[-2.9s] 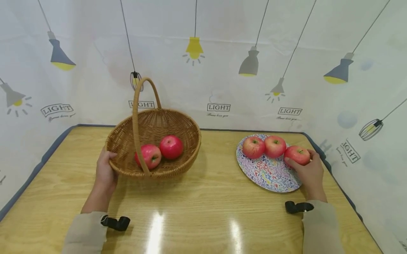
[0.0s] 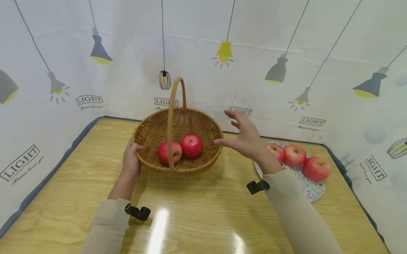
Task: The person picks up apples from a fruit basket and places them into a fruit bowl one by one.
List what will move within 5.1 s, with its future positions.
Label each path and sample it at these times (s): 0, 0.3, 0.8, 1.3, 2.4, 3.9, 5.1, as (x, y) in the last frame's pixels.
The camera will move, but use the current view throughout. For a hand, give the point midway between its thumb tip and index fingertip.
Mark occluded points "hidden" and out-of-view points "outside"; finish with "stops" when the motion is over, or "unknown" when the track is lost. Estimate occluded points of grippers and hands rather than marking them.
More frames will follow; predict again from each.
red apple: (192, 146) (192, 146) (192, 146) (192, 147) (190, 145) (215, 135) (251, 153)
right hand: (219, 127) (205, 129) (193, 132) (189, 138) (186, 143) (213, 132) (248, 149)

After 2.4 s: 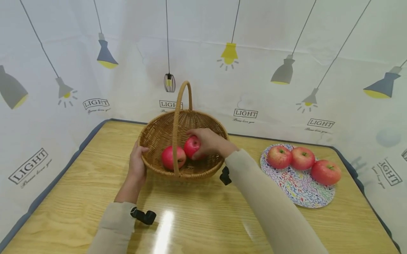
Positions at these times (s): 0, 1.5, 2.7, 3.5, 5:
red apple: (195, 147) (222, 138) (261, 157) (295, 175) (293, 178)
right hand: (191, 145) (219, 134) (254, 151) (283, 171) (280, 172)

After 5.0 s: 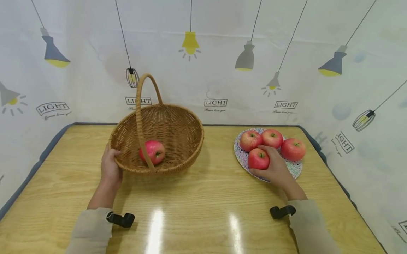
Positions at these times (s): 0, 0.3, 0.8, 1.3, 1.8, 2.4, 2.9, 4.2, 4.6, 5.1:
right hand: (252, 157) (251, 155) (251, 154) (254, 152) (257, 149) (230, 148) (198, 141) (161, 149) (159, 154) (160, 153)

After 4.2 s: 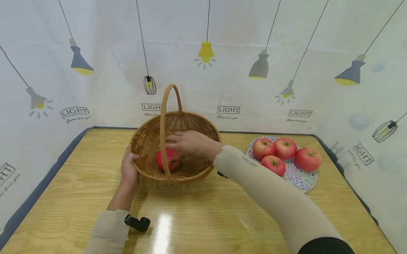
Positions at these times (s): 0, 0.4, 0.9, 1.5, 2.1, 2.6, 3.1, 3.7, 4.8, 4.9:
red apple: (168, 159) (168, 161) (170, 159) (176, 161) (177, 152) (192, 141) (214, 139) (259, 161) (315, 153) (313, 155)
right hand: (174, 154) (172, 159) (173, 158) (176, 159) (178, 150) (190, 140) (211, 138) (255, 156) (310, 148) (310, 150)

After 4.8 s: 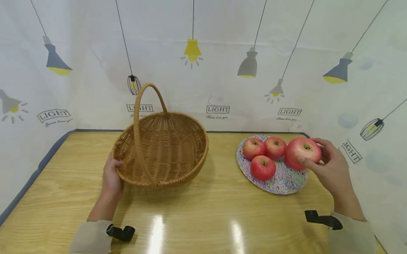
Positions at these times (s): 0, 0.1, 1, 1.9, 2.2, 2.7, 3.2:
red apple: (304, 152) (302, 155) (298, 174) (289, 173) stops
right hand: (300, 148) (299, 149) (297, 168) (287, 169) stops

